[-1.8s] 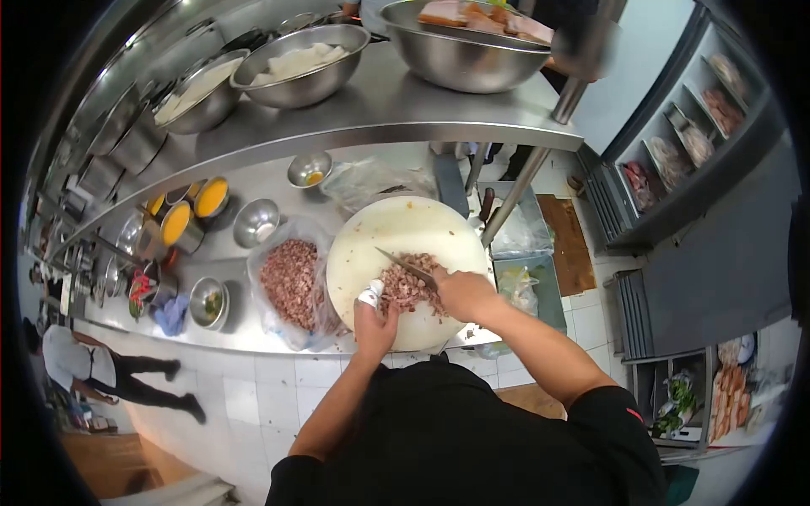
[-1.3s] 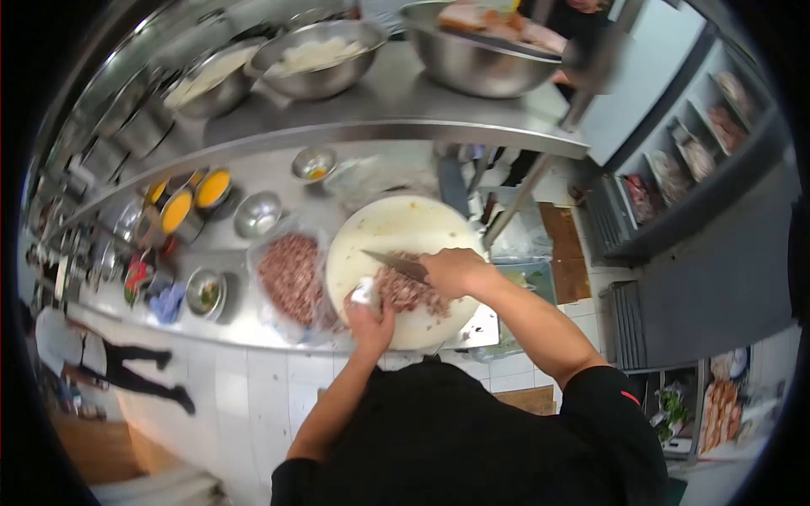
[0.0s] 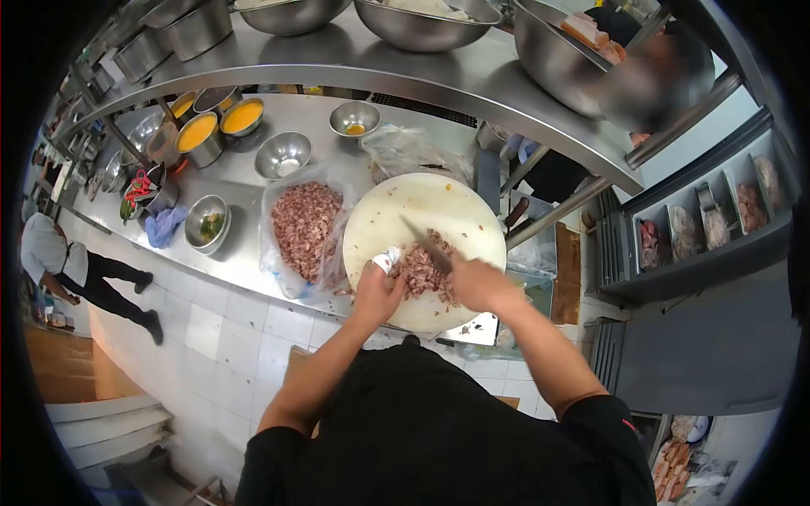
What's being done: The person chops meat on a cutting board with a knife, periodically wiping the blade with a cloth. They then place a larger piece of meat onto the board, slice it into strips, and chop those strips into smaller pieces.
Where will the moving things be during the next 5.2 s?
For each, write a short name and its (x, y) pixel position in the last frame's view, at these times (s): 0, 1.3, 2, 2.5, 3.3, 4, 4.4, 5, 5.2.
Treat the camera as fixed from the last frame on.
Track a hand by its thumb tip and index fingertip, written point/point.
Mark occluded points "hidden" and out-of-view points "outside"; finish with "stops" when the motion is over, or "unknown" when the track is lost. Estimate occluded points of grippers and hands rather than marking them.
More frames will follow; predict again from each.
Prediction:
large kitchen knife with dark handle: (432, 248) (461, 241) (450, 236) (436, 250) (466, 235) (454, 262) (467, 291) (334, 235) (380, 255)
pile of diced meat: (424, 269) (424, 269) (424, 269) (424, 269) (424, 269) (441, 282) (444, 278) (302, 214) hidden
left hand: (404, 271)/(395, 250) (445, 285)/(419, 231) (420, 280)/(406, 251) (411, 273)/(403, 253) (422, 314)/(383, 252) (448, 316)/(434, 249) (467, 303)/(443, 261) (320, 199)/(308, 185) (321, 205)/(307, 192)
right hand: (452, 268)/(461, 258) (489, 274)/(489, 259) (482, 276)/(485, 277) (464, 279)/(467, 272) (477, 266)/(484, 263) (475, 294)/(480, 287) (471, 319)/(469, 317) (332, 246)/(335, 247) (388, 278)/(391, 277)

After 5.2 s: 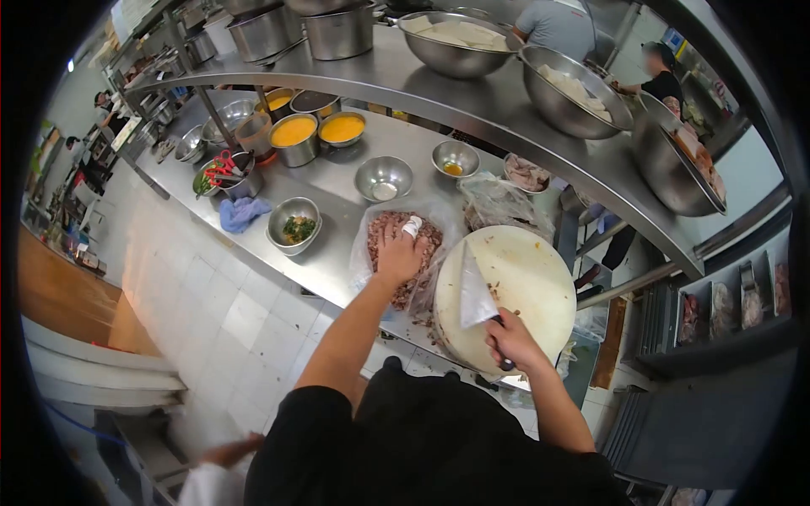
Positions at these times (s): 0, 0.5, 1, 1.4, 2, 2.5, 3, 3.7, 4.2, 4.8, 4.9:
large kitchen knife with dark handle: (477, 299) (541, 273) (552, 348) (459, 301) (536, 299) (523, 302) stops
left hand: (423, 238)/(409, 222) (504, 351)/(495, 305) (510, 345)/(492, 301) (468, 286)/(466, 252) (424, 348)/(425, 323) (443, 345)/(444, 334) (406, 405)/(403, 391) (357, 396)/(341, 388) (519, 215)/(512, 202) (520, 223)/(516, 203) (515, 227)/(517, 203)
right hand: (484, 321)/(485, 320) (552, 306)/(553, 298) (562, 367)/(557, 366) (465, 316)/(464, 314) (537, 344)/(544, 324) (451, 364)/(436, 364) (435, 369)/(421, 371) (527, 411)/(536, 398) (516, 357)/(545, 335) stops

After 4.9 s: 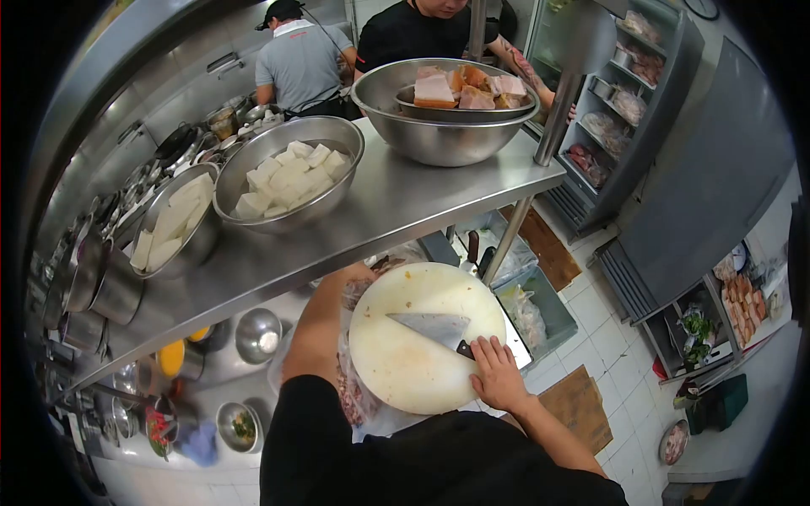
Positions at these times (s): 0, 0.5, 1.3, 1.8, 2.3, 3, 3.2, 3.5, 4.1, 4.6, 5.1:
large kitchen knife with dark handle: (437, 329) (437, 329) (437, 329) (437, 329) (437, 329) (529, 336) (556, 332) (557, 330) (498, 335) (478, 345) (474, 342)
long piece of cooked meat: hidden hidden hidden hidden (336, 281) (472, 282) (498, 283) (508, 295) (428, 352) (426, 366) (425, 360)
left hand: (377, 278)/(363, 254) (373, 275)/(361, 252) (368, 273)/(354, 256) (379, 276)/(371, 254) (349, 258)/(339, 259) (485, 277)/(457, 274) (508, 277)/(481, 272) (508, 282)/(484, 280) (422, 364)/(403, 369) (430, 359)/(423, 353) (433, 362)/(427, 352)
right hand: (473, 375)/(475, 340) (473, 374)/(476, 341) (475, 376)/(477, 341) (479, 370)/(477, 340) (473, 361)/(473, 345) (565, 361)/(561, 342) (586, 356)/(582, 340) (588, 355)/(585, 340) (550, 346)/(540, 330) (537, 354)/(528, 343) (523, 356)/(521, 343)

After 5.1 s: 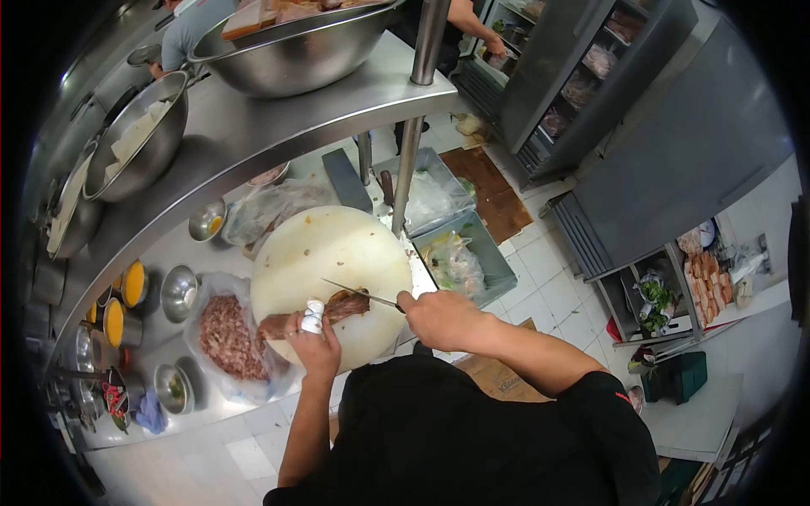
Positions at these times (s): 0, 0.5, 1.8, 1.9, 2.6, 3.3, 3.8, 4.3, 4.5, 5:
large kitchen knife with dark handle: (367, 296) (362, 293) (364, 290) (364, 289) (362, 290) (351, 289) (344, 293) (343, 296) (340, 292) (334, 295)
right hand: (417, 317)/(416, 301) (419, 314)/(409, 296) (417, 310)/(413, 296) (416, 310)/(412, 295) (418, 312)/(414, 299) (407, 298)/(399, 287) (396, 294)/(394, 284) (391, 302)/(392, 291) (385, 290)/(385, 281) (383, 299)/(383, 291)

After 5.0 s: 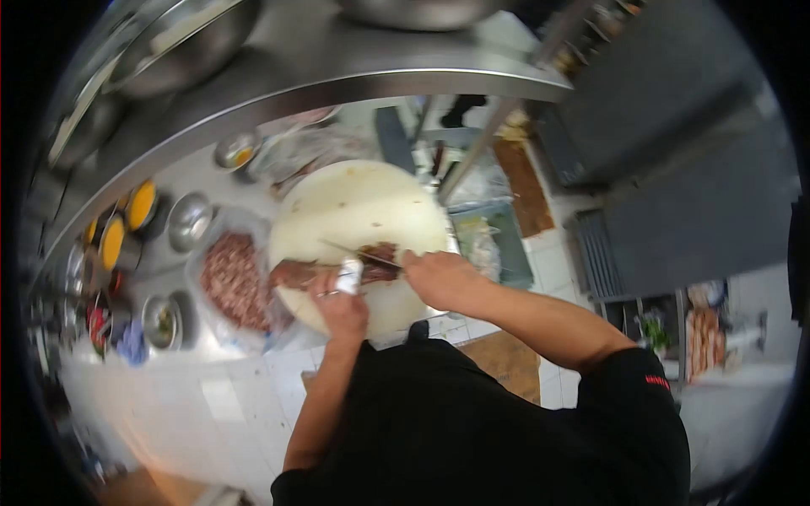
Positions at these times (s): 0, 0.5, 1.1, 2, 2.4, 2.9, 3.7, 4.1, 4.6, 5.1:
large kitchen knife with dark handle: (367, 258) (372, 259) (378, 271) (366, 265) (354, 258) (370, 274) (364, 267) (359, 264) (365, 279) (342, 265)
long piece of cooked meat: (332, 273) (339, 276) (326, 275) (322, 273) (319, 272) (315, 273) (316, 273) (315, 273) (314, 277) (305, 275)
left hand: (354, 281)/(348, 262) (328, 278)/(312, 263) (330, 280)/(322, 271) (329, 279)/(322, 267) (329, 280)/(321, 267) (329, 279)/(320, 267) (329, 282)/(321, 266) (329, 281)/(321, 267) (319, 278)/(310, 271) (319, 280)/(312, 272)
right hand: (421, 275)/(421, 266) (418, 282)/(417, 269) (425, 294)/(434, 282) (413, 286)/(423, 275) (393, 285)/(401, 268) (418, 289)/(425, 278) (409, 275)/(415, 267) (399, 282)/(405, 270) (410, 298)/(415, 280) (394, 289)/(391, 274)

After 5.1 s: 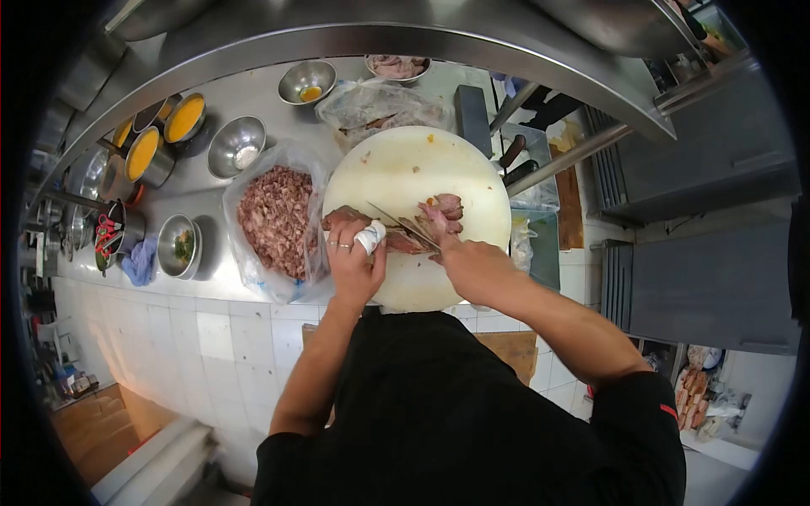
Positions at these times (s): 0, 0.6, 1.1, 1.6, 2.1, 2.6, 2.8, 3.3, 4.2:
large kitchen knife with dark handle: (411, 231) (414, 240) (410, 217) (397, 229) (417, 225) (499, 239) (521, 204) (528, 282) (491, 222)
long piece of cooked meat: (370, 231) (367, 232) (366, 229) (362, 227) (362, 231) (365, 185) stops
bunch of meat slices: (440, 218) (440, 218) (440, 218) (440, 218) (440, 218) (440, 218) (456, 224) (459, 241) (459, 244)
left hand: (380, 241)/(377, 231) (379, 240)/(375, 228) (379, 242)/(374, 231) (379, 240)/(374, 228) (386, 248)/(379, 230) (412, 196)/(401, 172) (461, 223)/(438, 178) (458, 258)/(465, 221) (455, 238)/(453, 225)
right hand: (462, 270)/(459, 253) (462, 277)/(462, 261) (438, 247)/(448, 234) (448, 262)/(447, 251) (446, 244)/(452, 237) (521, 270)/(516, 270) (547, 242)/(547, 230) (555, 310)/(553, 305) (533, 254)/(529, 242)

